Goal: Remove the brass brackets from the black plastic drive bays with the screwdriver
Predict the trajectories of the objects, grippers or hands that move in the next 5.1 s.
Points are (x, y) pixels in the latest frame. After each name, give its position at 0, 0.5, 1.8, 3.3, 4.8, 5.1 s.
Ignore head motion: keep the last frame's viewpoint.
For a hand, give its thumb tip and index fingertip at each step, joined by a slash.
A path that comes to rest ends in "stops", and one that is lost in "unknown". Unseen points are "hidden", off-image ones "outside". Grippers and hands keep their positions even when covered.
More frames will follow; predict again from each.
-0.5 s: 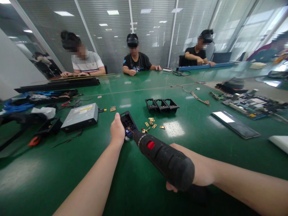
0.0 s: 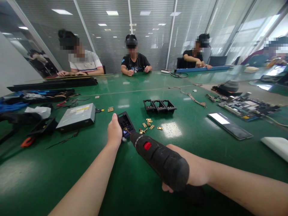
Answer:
right hand: (162, 205)/(164, 181) (167, 208)/(167, 184) (164, 204)/(167, 184) (165, 204)/(164, 182) (166, 207)/(169, 185) (166, 204)/(168, 183)

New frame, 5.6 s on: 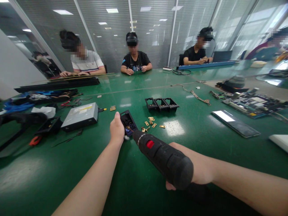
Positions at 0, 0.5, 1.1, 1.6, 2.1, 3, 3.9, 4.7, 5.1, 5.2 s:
right hand: (169, 202)/(172, 180) (167, 200)/(169, 179) (169, 204)/(169, 183) (165, 200)/(167, 179) (166, 201)/(170, 182) (170, 206)/(171, 179) (170, 203)/(170, 180) (170, 204)/(172, 181) (169, 205)/(171, 187) (169, 204)/(170, 185)

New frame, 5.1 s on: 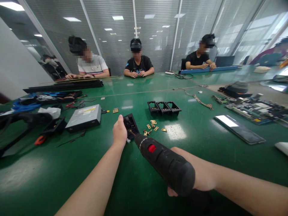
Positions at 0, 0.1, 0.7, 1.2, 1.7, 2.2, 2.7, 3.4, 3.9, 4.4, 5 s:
right hand: (171, 211)/(173, 192) (172, 210)/(172, 191) (171, 210)/(172, 189) (172, 212)/(174, 187) (172, 212)/(175, 186) (172, 210)/(173, 184) (171, 211)/(175, 186) (171, 211)/(173, 184) (172, 209)/(168, 182) (172, 210)/(176, 187) (172, 212)/(173, 185)

